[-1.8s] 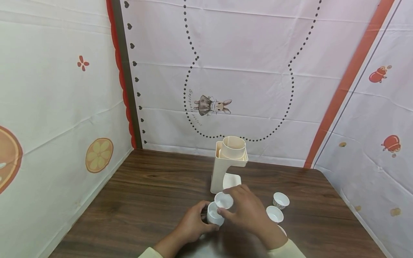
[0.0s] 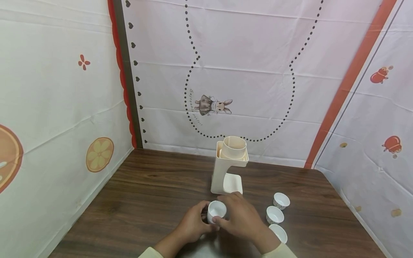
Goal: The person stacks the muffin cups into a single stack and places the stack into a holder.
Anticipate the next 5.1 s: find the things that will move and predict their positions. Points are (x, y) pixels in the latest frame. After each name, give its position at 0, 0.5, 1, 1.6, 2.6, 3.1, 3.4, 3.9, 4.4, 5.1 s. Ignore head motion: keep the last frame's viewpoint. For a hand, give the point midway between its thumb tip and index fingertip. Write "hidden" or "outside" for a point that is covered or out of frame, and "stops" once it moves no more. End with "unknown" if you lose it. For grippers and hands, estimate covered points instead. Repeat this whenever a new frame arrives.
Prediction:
right hand: (213, 209) (231, 198) (239, 197) (252, 194) (268, 197) (274, 197) (276, 197) (276, 198) (278, 199) (275, 195)

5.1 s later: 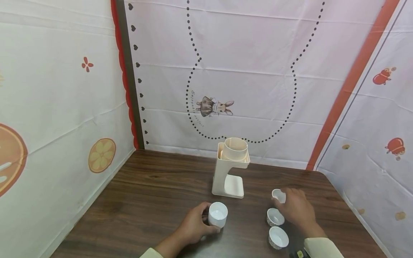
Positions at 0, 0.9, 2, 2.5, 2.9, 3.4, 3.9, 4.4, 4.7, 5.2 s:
white paper muffin cup: (279, 196) (264, 195) (247, 197) (237, 200) (229, 201) (224, 204) (221, 209) (220, 212) stops
right hand: (276, 197) (260, 194) (242, 197) (231, 201) (225, 202) (219, 205) (216, 209) (214, 212) (216, 212) (234, 206)

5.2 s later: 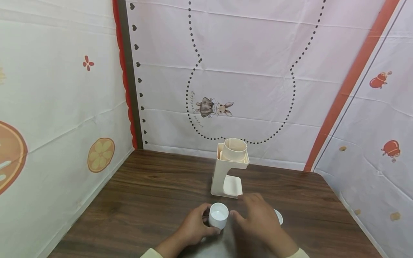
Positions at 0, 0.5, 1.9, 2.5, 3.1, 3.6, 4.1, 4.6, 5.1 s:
white paper muffin cup: (279, 217) hidden (273, 217) (273, 217) (271, 213) (262, 207) (254, 204) (245, 203) (238, 203)
right hand: (233, 206) (248, 208) (269, 216) (269, 218) (267, 213) (259, 207) (249, 204) (240, 204) (233, 204)

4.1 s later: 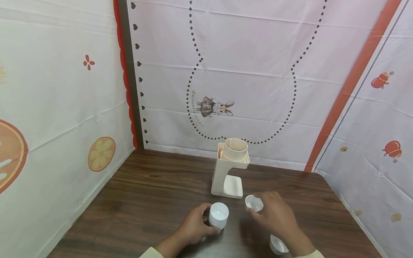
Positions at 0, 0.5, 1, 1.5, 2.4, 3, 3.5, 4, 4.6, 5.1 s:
white paper muffin cup: (254, 204) (245, 202) (238, 203) (230, 202) (220, 206) (220, 211) stops
right hand: (249, 204) (240, 204) (233, 204) (225, 203) (215, 206) (214, 212) (216, 214) (230, 216) (242, 222) (253, 227)

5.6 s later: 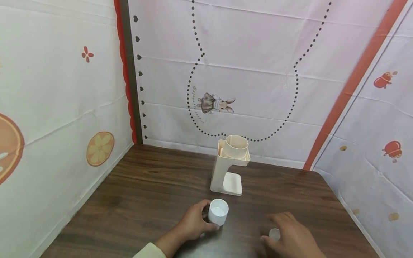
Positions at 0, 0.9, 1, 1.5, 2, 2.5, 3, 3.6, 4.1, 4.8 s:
white paper muffin cup: (275, 235) (278, 239) (278, 239) (278, 238) (271, 228) (264, 219) (257, 212) (248, 207) (241, 205) (231, 202)
right hand: (262, 231) (269, 239) (269, 240) (270, 241) (265, 230) (259, 219) (252, 213) (244, 208) (236, 206) (226, 202)

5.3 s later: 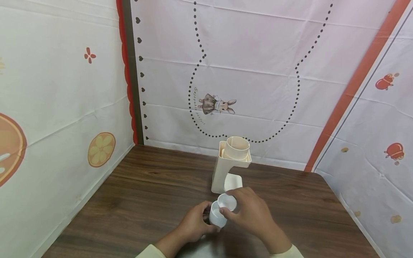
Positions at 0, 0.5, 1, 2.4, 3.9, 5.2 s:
white cylindrical plastic cup sleeve: (217, 216) (218, 216) (217, 215) (220, 212) (233, 185) (243, 135)
white paper muffin cup: (226, 203) (222, 205) (220, 210) (221, 209) (233, 184) (242, 138)
left hand: (215, 221) (215, 220) (215, 221) (215, 217) (225, 189) (234, 139)
right hand: (222, 204) (217, 205) (215, 210) (221, 217) (236, 191) (247, 140)

